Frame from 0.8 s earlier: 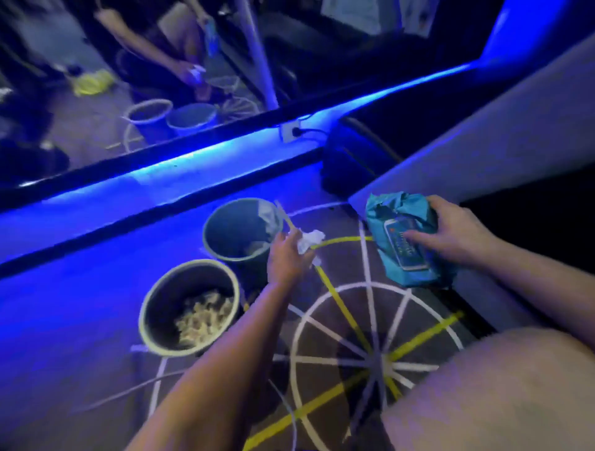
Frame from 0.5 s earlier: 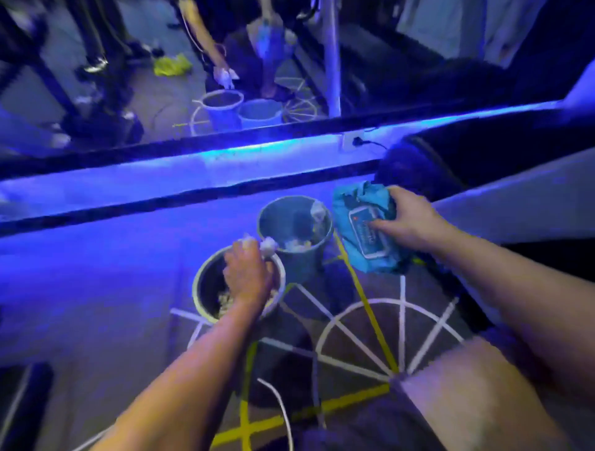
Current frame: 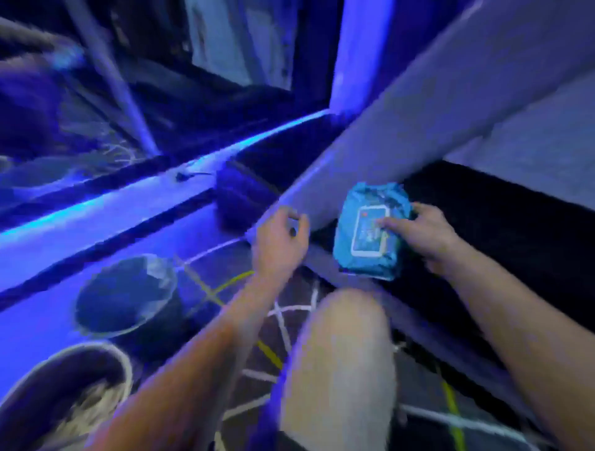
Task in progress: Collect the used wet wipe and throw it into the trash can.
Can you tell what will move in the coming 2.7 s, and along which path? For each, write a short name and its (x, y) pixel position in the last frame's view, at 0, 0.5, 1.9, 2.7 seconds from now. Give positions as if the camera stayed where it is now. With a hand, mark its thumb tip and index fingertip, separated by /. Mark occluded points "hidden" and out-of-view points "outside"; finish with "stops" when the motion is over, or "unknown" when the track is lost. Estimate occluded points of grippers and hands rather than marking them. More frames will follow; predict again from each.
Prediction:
blue wet wipe pack: (372, 231) outside hidden outside
left hand: (303, 218)/(298, 223) outside unknown
right hand: (377, 229)/(381, 217) outside unknown

